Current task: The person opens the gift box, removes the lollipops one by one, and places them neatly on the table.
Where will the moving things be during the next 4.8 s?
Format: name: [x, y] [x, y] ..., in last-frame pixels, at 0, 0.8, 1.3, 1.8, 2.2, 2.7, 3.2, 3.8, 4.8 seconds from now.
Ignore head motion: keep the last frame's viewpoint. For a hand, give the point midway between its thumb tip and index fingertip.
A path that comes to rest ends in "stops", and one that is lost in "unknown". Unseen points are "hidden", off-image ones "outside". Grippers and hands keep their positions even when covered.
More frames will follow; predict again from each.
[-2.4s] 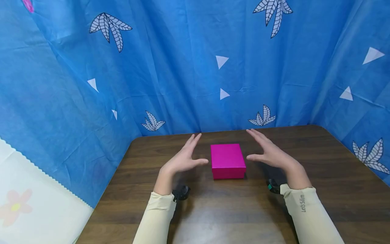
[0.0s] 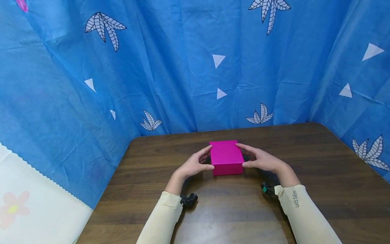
pink gift box lid: [226, 153] [226, 149] [226, 148] [226, 145] [226, 143] [226, 140] [224, 138] [225, 141] [216, 141]
right hand: [240, 155] [240, 151] [240, 150] [239, 146] [241, 141] [241, 138] [241, 139] [240, 139] [236, 136]

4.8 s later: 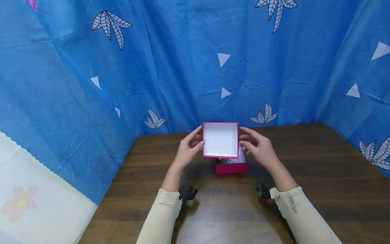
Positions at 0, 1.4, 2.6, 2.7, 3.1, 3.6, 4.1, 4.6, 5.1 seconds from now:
pink gift box lid: [221, 140] [191, 142] [184, 152] [183, 153] [184, 157] stops
left hand: [204, 135] [176, 135] [170, 147] [170, 148] [171, 151] [173, 155] [173, 156] [168, 151] [166, 136]
right hand: [240, 136] [205, 151] [196, 161] [195, 163] [195, 167] [196, 169] [196, 168] [194, 167] [195, 156]

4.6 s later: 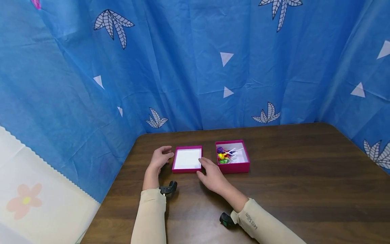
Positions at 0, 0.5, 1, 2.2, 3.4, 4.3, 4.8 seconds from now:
left hand: [171, 151] [169, 135] [190, 131] [222, 153] [222, 155] unknown
right hand: [197, 167] [198, 156] [214, 143] [233, 149] [229, 153] [231, 150] [234, 145]

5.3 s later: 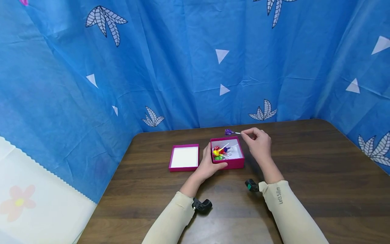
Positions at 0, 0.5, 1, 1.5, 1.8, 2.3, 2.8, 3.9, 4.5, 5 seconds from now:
purple lollipop: [229, 132] [239, 131] [245, 136] [246, 141] [246, 139] [244, 139] stops
right hand: [243, 132] [253, 133] [257, 138] [257, 141] [257, 145] [252, 149] [249, 150] [246, 140] [220, 144] [215, 151]

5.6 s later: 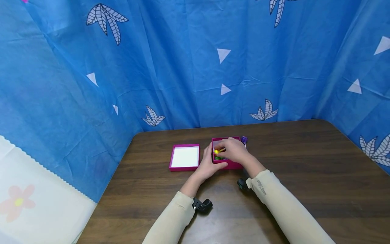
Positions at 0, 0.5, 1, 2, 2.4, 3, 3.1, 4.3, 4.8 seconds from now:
yellow lollipop: [216, 152] [217, 151] [217, 149] [233, 133] [241, 130] [252, 131] [253, 132] [254, 140] [253, 139]
right hand: [215, 153] [216, 154] [216, 150] [233, 133] [240, 128] [252, 129] [254, 130] [255, 138] [255, 138]

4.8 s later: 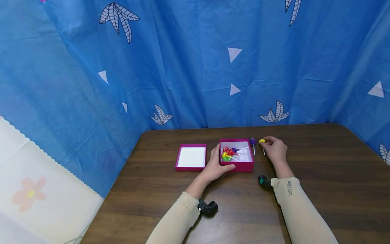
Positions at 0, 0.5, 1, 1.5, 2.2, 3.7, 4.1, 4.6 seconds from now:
right hand: [265, 141] [265, 139] [265, 137] [263, 131] [246, 126] [229, 150] [229, 153] [229, 154]

